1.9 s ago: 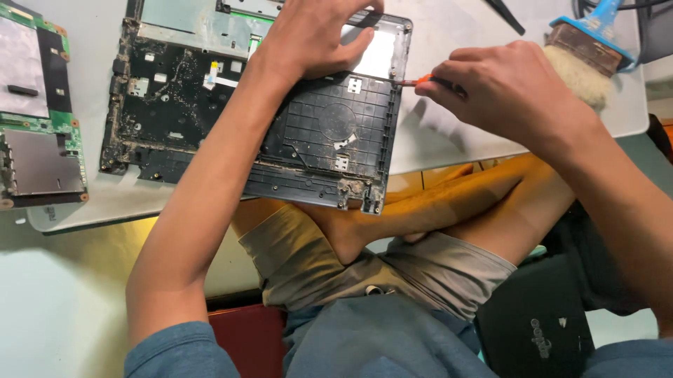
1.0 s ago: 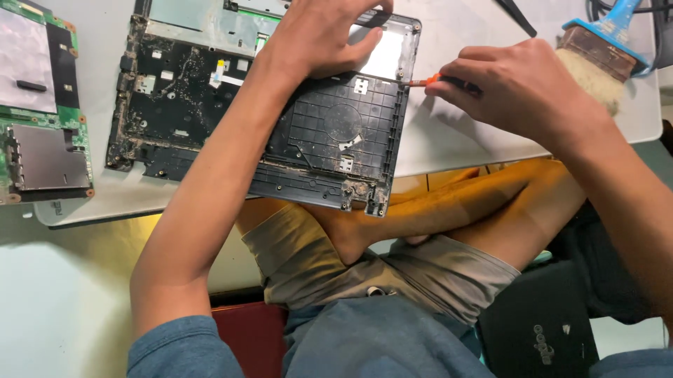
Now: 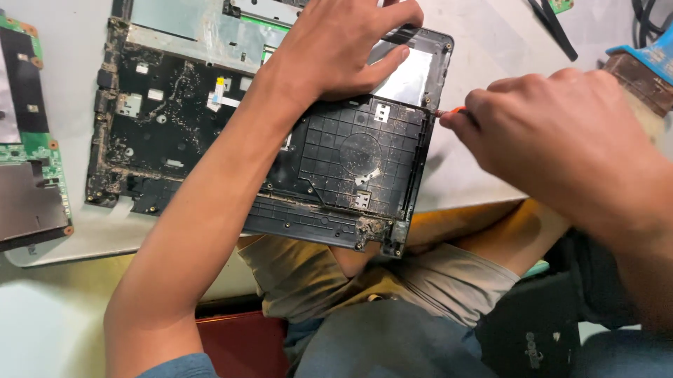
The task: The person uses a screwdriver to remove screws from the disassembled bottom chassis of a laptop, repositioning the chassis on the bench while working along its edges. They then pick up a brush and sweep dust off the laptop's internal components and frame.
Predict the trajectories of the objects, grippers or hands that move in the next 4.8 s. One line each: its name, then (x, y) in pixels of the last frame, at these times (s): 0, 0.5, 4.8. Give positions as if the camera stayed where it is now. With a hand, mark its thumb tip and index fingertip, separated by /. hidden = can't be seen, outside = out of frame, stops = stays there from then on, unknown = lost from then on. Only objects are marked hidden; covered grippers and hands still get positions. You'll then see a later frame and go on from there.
orange and black screwdriver: (466, 113) (480, 114) (464, 103)
right hand: (449, 115)/(504, 130) (461, 124)/(482, 113) (450, 110)/(475, 99)

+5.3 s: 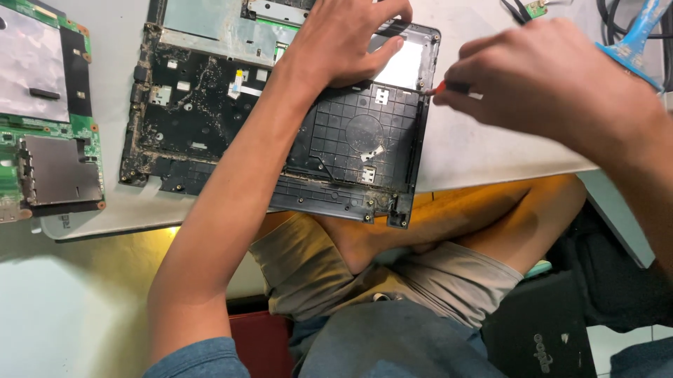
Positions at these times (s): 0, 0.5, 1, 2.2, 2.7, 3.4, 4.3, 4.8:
orange and black screwdriver: (454, 87) (442, 89) (445, 84) (478, 62) (479, 63) (460, 64) (474, 63) (476, 64)
right hand: (440, 89)/(475, 92) (436, 93)/(472, 92) (436, 88)/(475, 87) (442, 79)/(464, 63) (445, 77)/(472, 62) (427, 73)/(440, 69) (434, 70)/(443, 83) (433, 72)/(444, 84)

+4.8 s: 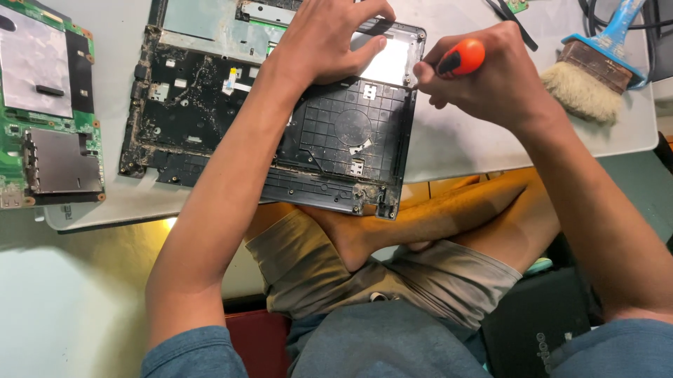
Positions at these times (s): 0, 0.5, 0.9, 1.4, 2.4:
orange and black screwdriver: (452, 63) (451, 67) (448, 75) (445, 78) (454, 66)

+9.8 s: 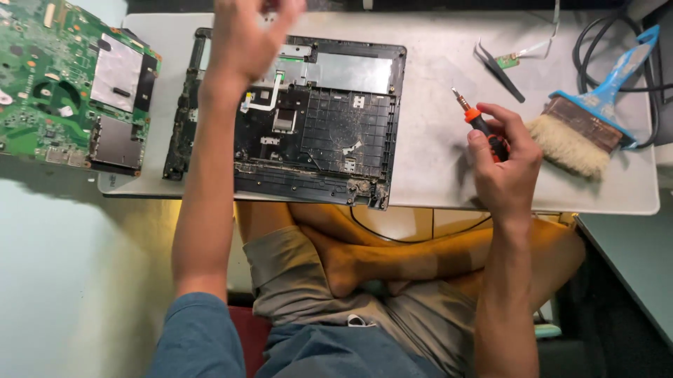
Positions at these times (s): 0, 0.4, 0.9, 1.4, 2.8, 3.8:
black laptop chassis: (287, 118) (285, 119) (274, 113) (267, 104) (282, 104) (277, 109)
orange and black screwdriver: (481, 126) (444, 136) (444, 136) (444, 136) (444, 136) hidden
blue-handled paintbrush: (589, 116) (589, 116) (563, 111) (409, 3) (556, 72) (361, 13)
left hand: (310, 27)/(301, 16) (333, 149)/(325, 96) (330, 148)/(319, 93) (332, 153)/(314, 86) (409, 100)/(396, 58) (337, 125)/(312, 66)
right hand: (474, 134)/(477, 110) (548, 123)/(586, 100) (522, 124)/(557, 106) (384, 27)/outside (519, 61)/(557, 18) (354, 26)/(351, 9)

